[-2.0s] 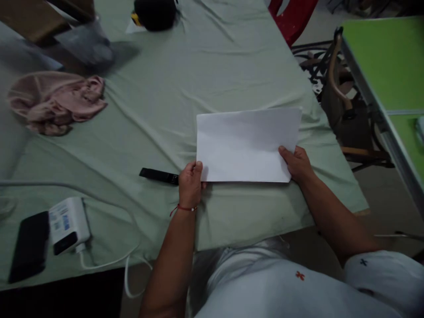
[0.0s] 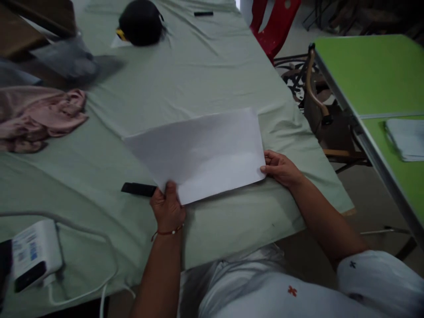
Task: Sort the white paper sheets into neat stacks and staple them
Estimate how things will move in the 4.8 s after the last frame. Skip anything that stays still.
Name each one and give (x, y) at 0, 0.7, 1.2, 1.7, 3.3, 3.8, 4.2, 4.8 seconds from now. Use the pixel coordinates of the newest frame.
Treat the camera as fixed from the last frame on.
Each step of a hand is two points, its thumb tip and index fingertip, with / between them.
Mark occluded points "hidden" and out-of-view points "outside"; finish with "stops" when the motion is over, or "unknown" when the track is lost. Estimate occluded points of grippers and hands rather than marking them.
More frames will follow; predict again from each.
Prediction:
stack of white paper sheets: (203, 156) (230, 183) (231, 183) (224, 173) (239, 164) (236, 167) (238, 166) (242, 167)
left hand: (173, 180)/(173, 180) (183, 190)/(185, 189) (178, 199)/(180, 197) (138, 216)/(137, 208) unknown
right hand: (260, 170)/(258, 159) (260, 172)/(261, 171) (257, 172)/(260, 175) (244, 171)/(249, 174) (266, 155)/(268, 159) (269, 149)/(269, 150) (269, 149)/(271, 147) (270, 151)/(273, 146)

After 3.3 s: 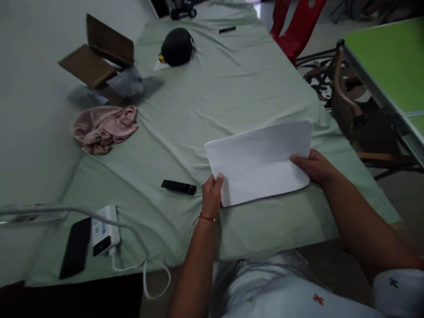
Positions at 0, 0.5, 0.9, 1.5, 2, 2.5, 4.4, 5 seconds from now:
right hand: (288, 157)/(290, 161) (292, 151)/(291, 152) (292, 151)/(293, 149) (292, 153)/(296, 148) (293, 155)/(295, 155) (297, 152)/(299, 151) (297, 148)/(300, 149) (299, 146)/(302, 150)

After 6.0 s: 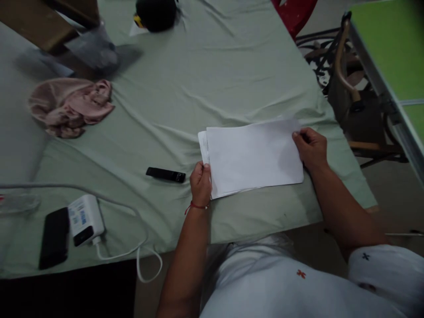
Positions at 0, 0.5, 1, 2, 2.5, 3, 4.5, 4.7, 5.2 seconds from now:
stack of white paper sheets: (252, 158) (253, 160) (251, 163) (238, 142) (241, 161) (242, 151) (254, 167) (254, 173) (252, 190)
left hand: (209, 162)/(211, 168) (208, 162)/(211, 169) (215, 164)/(213, 168) (203, 171)/(192, 166) (219, 177)/(209, 169) (209, 168)/(206, 162) (212, 187)/(216, 187) (204, 184)/(207, 180) (211, 171)/(211, 173)
right hand: (293, 133)/(295, 137) (290, 135)/(293, 137) (288, 136)/(285, 135) (286, 149)/(287, 142) (286, 146)/(289, 150) (283, 153)/(284, 153) (287, 161)/(286, 166) (289, 164)/(289, 170) (288, 182)/(285, 183)

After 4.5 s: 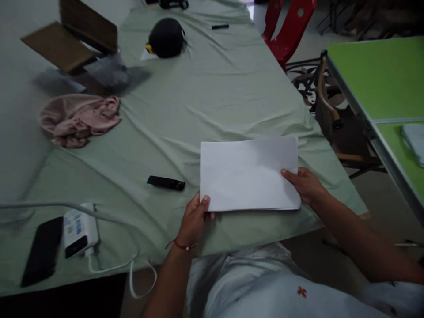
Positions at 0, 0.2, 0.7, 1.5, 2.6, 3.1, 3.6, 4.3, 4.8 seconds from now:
stack of white paper sheets: (250, 175) (250, 181) (248, 197) (242, 165) (229, 156) (224, 148) (234, 148) (220, 153) (219, 150)
left hand: (211, 193)/(214, 194) (203, 190)/(206, 188) (210, 179)/(210, 181) (203, 185)/(204, 195) (207, 179)/(206, 177) (205, 177)/(204, 186) (202, 187)/(200, 187) (170, 196)/(166, 175) (169, 193)/(168, 174)
right hand: (279, 170)/(279, 175) (281, 172)/(282, 178) (281, 189)/(279, 190) (273, 177)/(273, 171) (264, 155)/(268, 161) (258, 163)/(260, 166) (264, 164)/(272, 167) (246, 168)/(250, 172) (243, 166)/(248, 168)

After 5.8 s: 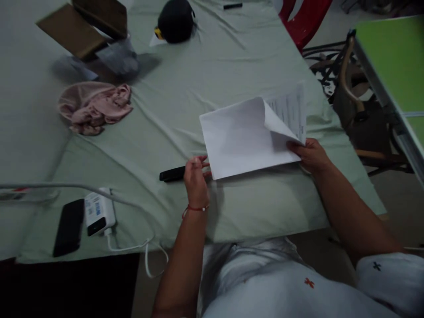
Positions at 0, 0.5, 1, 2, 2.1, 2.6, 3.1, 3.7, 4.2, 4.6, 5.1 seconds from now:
stack of white paper sheets: (253, 137) (249, 149) (254, 157) (255, 158) (254, 158) (254, 158) (258, 146) (249, 130) (255, 140) (252, 148) (249, 150)
left hand: (196, 157)/(203, 157) (218, 161)/(220, 166) (214, 159)/(209, 178) (215, 157)/(213, 175) (215, 157)/(212, 175) (216, 157)/(213, 175) (220, 161)/(219, 173) (222, 157)/(220, 168) (224, 162)/(225, 173) (207, 162)/(206, 156) (212, 163)/(210, 158)
right hand: (286, 145)/(289, 146) (286, 142)/(286, 143) (287, 144)/(287, 143) (290, 143)/(288, 144) (289, 143)/(288, 144) (289, 143)/(288, 144) (294, 137)/(291, 137) (288, 141)/(287, 145) (287, 145)/(289, 146) (284, 148)/(286, 150) (283, 149)/(282, 153)

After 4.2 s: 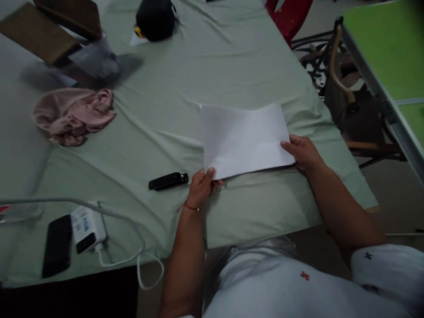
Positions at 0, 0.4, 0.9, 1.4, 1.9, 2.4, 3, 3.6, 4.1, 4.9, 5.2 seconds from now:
stack of white paper sheets: (245, 141) (243, 150) (240, 151) (240, 151) (240, 151) (242, 149) (242, 147) (241, 149) stops
left hand: (214, 167)/(217, 177) (197, 167)/(197, 161) (203, 167)/(201, 162) (201, 168)/(199, 163) (204, 168)/(202, 162) (211, 171)/(204, 157) (234, 179)/(239, 171) (211, 170)/(212, 167) (198, 167)/(205, 168) (204, 171)/(206, 179) (210, 174)/(207, 183)
right hand: (278, 145)/(281, 145) (275, 148)/(278, 150) (274, 149)/(274, 153) stops

